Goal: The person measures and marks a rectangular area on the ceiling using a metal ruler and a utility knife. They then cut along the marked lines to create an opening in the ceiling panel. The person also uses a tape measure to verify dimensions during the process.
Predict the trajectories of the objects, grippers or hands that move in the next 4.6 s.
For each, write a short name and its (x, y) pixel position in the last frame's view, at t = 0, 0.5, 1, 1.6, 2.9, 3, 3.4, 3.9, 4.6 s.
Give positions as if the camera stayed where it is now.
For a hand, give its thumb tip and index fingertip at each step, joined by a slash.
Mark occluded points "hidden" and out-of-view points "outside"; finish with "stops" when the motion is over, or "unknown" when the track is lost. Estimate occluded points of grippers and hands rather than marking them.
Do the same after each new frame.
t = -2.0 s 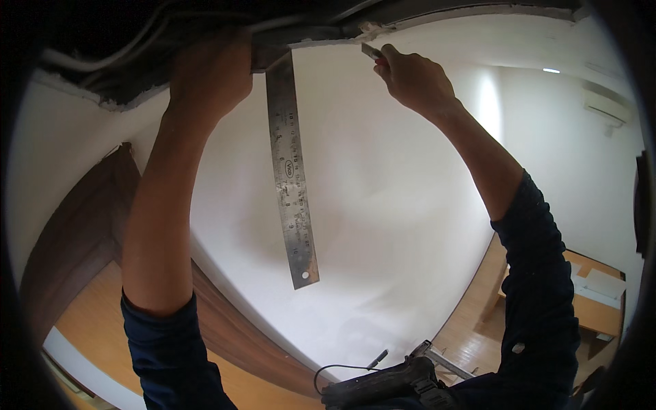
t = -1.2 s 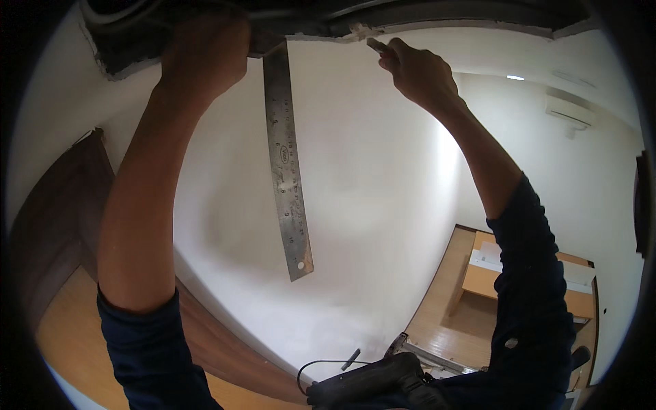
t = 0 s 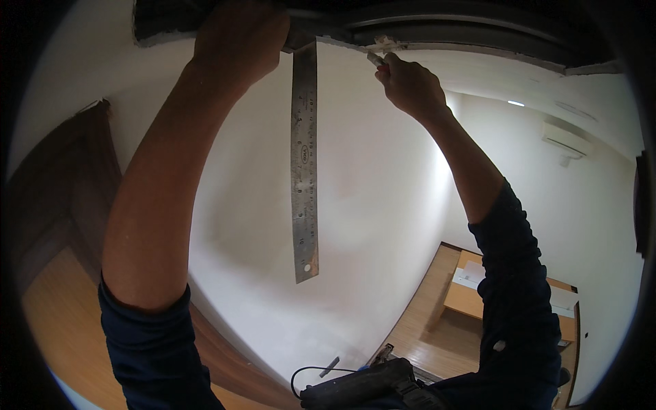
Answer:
metal try square ruler: (303, 143) (305, 145) (309, 144) (286, 150) (260, 141) (256, 139) (253, 139) (250, 137) (272, 140)
red utility knife: (381, 65) (417, 65) (403, 93) (360, 69) (379, 63) (366, 66) (372, 65) (388, 61) (390, 54)
left hand: (266, 32)/(271, 18) (260, 33)/(265, 14) (258, 29)/(267, 19) (258, 29)/(273, 16) (238, 33)/(269, 6) (235, 41)/(262, 11) (232, 38)/(261, 8) (231, 37)/(260, 12) (254, 29)/(268, 13)
right hand: (382, 70)/(393, 71) (420, 75)/(428, 76) (398, 104)/(405, 111) (362, 71)/(362, 76) (382, 65)/(355, 65) (371, 65)/(346, 68) (377, 65)/(353, 71) (394, 63)/(366, 66) (386, 50)/(392, 41)

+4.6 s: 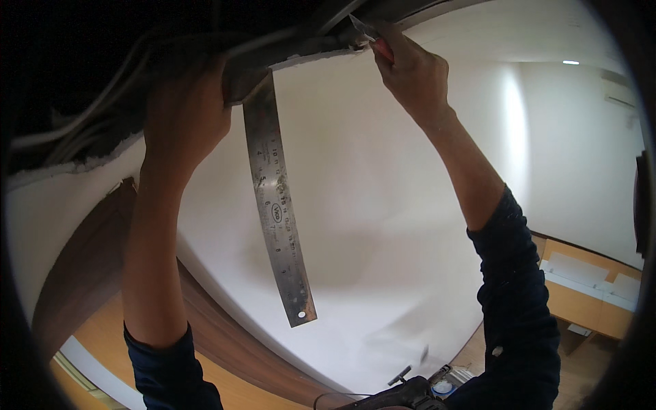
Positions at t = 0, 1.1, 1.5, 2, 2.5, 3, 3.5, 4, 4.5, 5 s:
metal try square ruler: (271, 184) (273, 185) (274, 183) (271, 183) (296, 298) (308, 316) (313, 366) (303, 387) (298, 393) (299, 396)
red utility knife: (380, 46) (389, 75) (401, 63) (377, 71) (347, 78) (323, 144) (218, 167) (164, 163) (150, 159) (154, 172)
left hand: (216, 85)/(221, 65) (214, 90)/(216, 66) (217, 86)/(221, 59) (214, 89)/(221, 57) (302, 220)/(298, 210) (266, 256)/(259, 251) (288, 316)/(277, 312) (279, 346)/(268, 343) (273, 351)/(263, 347) (272, 357)/(262, 352)
right hand: (375, 43)/(375, 30) (373, 74)/(378, 62) (381, 50)/(389, 48) (374, 79)/(377, 82) (343, 80)/(343, 70) (309, 142)/(313, 146) (201, 118)/(198, 144) (150, 166)/(161, 178) (142, 164)/(155, 175) (144, 172)/(157, 182)

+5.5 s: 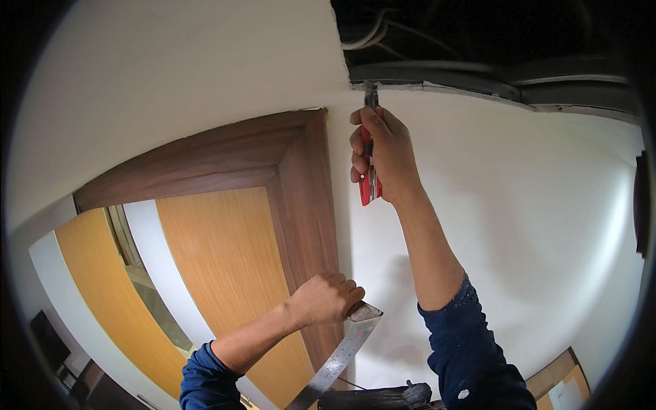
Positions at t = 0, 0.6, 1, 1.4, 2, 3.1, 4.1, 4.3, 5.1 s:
metal try square ruler: (347, 348) (351, 346) (344, 347) (341, 350) (339, 351) (402, 356) (423, 338) (433, 307) (306, 123)
red utility knife: (369, 147) (363, 116) (360, 111) (362, 119) (366, 146) (447, 378) (420, 352) (432, 308) (398, 278)
left hand: (351, 306)/(349, 297) (356, 306)/(355, 296) (347, 306)/(346, 300) (341, 313)/(339, 304) (338, 315)/(339, 306) (423, 325)/(424, 322) (340, 75)/(350, 62) (342, 56)/(342, 45) (287, 121)/(282, 106)
right hand: (367, 110)/(358, 125) (355, 119)/(361, 124) (352, 121)/(359, 126) (351, 123)/(358, 125) (356, 113)/(350, 125) (439, 374)/(434, 366) (438, 335)/(434, 332) (437, 309)/(434, 305) (381, 268)/(390, 248)

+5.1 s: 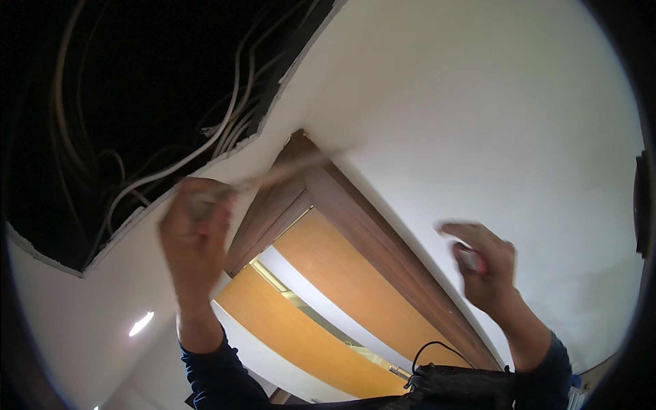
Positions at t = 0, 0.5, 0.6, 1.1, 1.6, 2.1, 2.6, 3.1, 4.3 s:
metal try square ruler: (251, 184) (220, 142) (225, 137) (238, 129) (241, 132) stops
red utility knife: (473, 260) (497, 332) (496, 335) (500, 337) (500, 333) stops
left hand: (230, 201)/(220, 194) (193, 157)/(180, 150) (201, 152)/(188, 145) (210, 140)/(177, 137) (213, 143)/(185, 147) (213, 146)/(173, 146) (214, 143)/(186, 146) (212, 145)/(193, 146) (217, 147)/(199, 150)
right hand: (450, 253)/(447, 229) (490, 335)/(488, 341) (493, 335)/(494, 339) (498, 340)/(502, 340) (499, 335)/(504, 334) stops

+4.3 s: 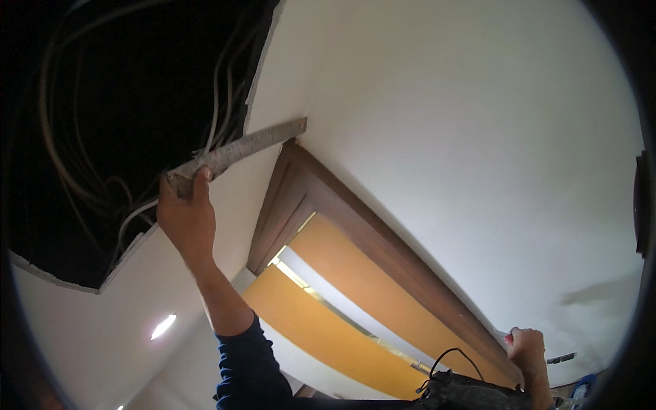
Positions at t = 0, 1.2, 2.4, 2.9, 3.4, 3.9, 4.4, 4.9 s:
metal try square ruler: (230, 154) outside (407, 254) (338, 242) (204, 210) (211, 167) (222, 165) (220, 167)
red utility knife: (509, 338) (507, 338) (501, 283) (412, 250) (430, 280) (481, 342) stops
left hand: (204, 172)/(189, 174) outside (374, 305)/(385, 274) (301, 272)/(233, 223) (196, 220)/(194, 216) (184, 179)/(175, 170) (199, 172)/(189, 166) (199, 170)/(186, 166)
right hand: (507, 341)/(513, 342) (505, 340)/(512, 341) (486, 270)/(469, 255) (420, 199)/(407, 216) (410, 285)/(409, 287) (479, 344)/(483, 344) (484, 342)/(486, 341) (485, 345)/(486, 343)

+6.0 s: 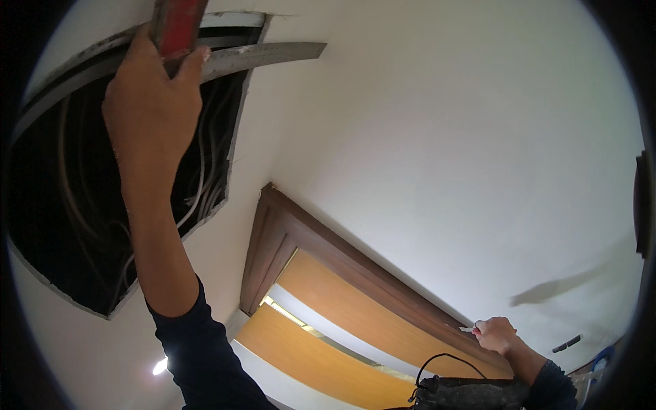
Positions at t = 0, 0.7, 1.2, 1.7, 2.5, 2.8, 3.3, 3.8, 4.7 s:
metal try square ruler: (223, 61) (231, 54) (236, 48) (235, 48) (211, 151) (212, 151) (217, 156) (388, 310) (429, 270)
red utility knife: (476, 330) (473, 332) (471, 330) (471, 331) (476, 331) (477, 330) (485, 326) (532, 349) (555, 383)
left hand: (194, 55)/(165, 42) (202, 45)/(159, 48) (206, 35)/(165, 25) (203, 35)/(160, 22) (185, 149)/(160, 138) (186, 150)/(162, 136) (193, 156)/(168, 143) (368, 288)/(352, 283) (412, 270)/(396, 266)
right hand: (476, 333)/(481, 333) (474, 335)/(479, 335) (473, 333)/(479, 333) (473, 333)/(479, 333) (477, 334)/(480, 333) (478, 334)/(481, 332) (484, 328)/(487, 327) (518, 355)/(524, 349) (523, 373)/(528, 373)

